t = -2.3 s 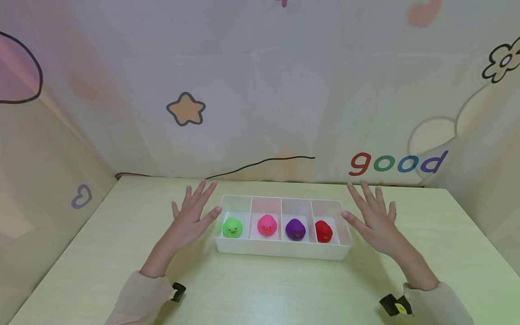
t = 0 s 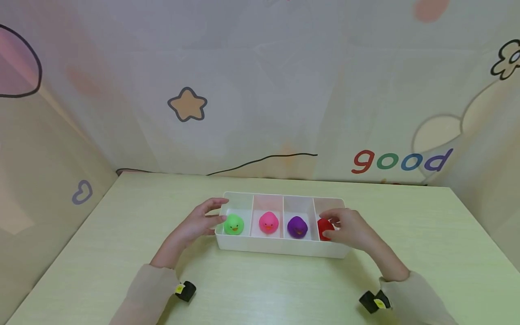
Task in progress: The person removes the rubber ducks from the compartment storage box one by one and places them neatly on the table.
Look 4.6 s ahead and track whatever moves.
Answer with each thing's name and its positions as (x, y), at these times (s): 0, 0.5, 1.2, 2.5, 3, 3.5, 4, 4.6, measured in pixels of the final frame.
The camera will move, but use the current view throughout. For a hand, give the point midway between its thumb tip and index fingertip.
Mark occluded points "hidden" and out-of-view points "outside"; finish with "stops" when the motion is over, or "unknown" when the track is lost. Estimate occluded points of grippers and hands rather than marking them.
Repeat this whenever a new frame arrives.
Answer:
red rubber duck: (325, 228) (325, 228) (324, 227) (337, 200) (352, 192) (357, 192) (353, 195) (350, 199)
right hand: (320, 221) (320, 226) (319, 224) (338, 196) (351, 187) (356, 186) (352, 189) (351, 193)

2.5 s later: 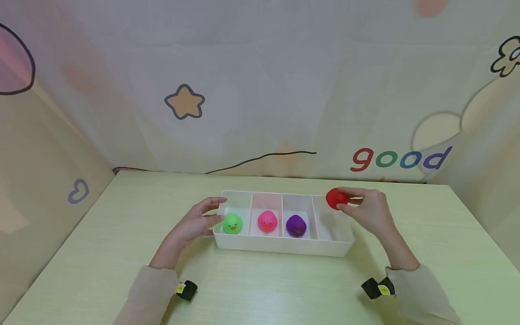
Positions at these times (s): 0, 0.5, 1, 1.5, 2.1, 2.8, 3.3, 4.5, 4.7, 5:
red rubber duck: (336, 199) (351, 191) (356, 191) (352, 194) (350, 198) stops
right hand: (337, 195) (351, 185) (355, 184) (351, 188) (350, 191) (350, 193) (354, 188) (328, 198) (322, 201) (315, 205)

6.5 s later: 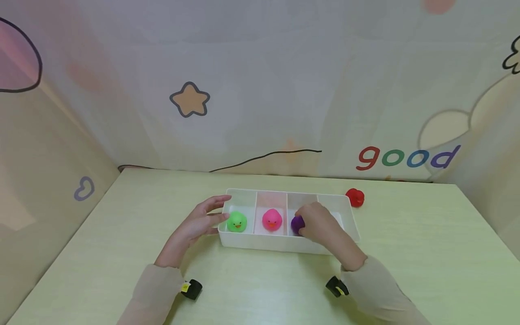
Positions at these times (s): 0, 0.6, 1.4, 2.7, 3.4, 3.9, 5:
purple rubber duck: (298, 225) (297, 225) (306, 210) (355, 191) (373, 189) (377, 190) (376, 199)
right hand: (297, 222) (300, 221) (305, 207) (354, 187) (370, 183) (375, 184) (373, 193)

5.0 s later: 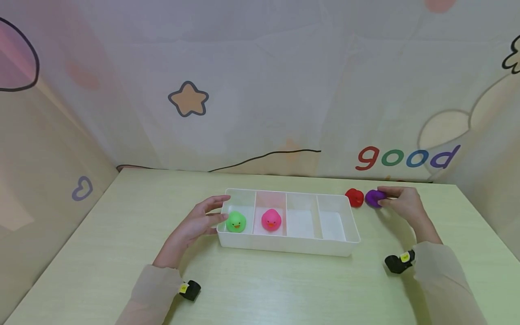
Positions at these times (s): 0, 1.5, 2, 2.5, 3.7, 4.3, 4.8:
right hand: (373, 193) (366, 186) (345, 189) (319, 197) (273, 207) (266, 216) (272, 219)

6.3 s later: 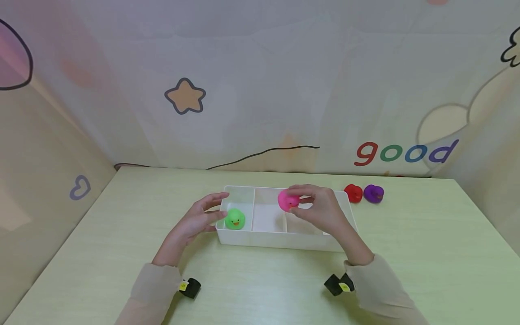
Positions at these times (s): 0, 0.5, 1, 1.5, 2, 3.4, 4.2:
pink rubber duck: (288, 200) (309, 199) (329, 196) (352, 190) (373, 189) (396, 193) (394, 196)
right hand: (289, 199) (310, 197) (330, 192) (351, 186) (372, 183) (392, 186) (392, 192)

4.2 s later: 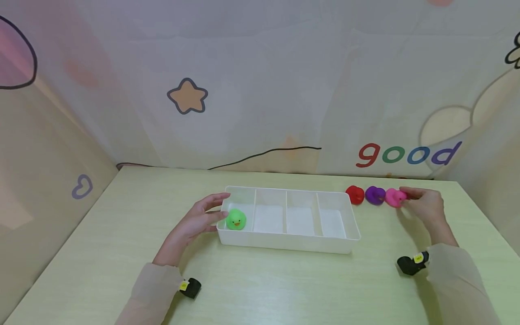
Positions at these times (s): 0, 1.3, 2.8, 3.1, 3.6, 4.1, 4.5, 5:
right hand: (394, 193) (361, 182) (261, 200) (245, 205) (235, 211) (239, 219) (238, 218) (243, 213)

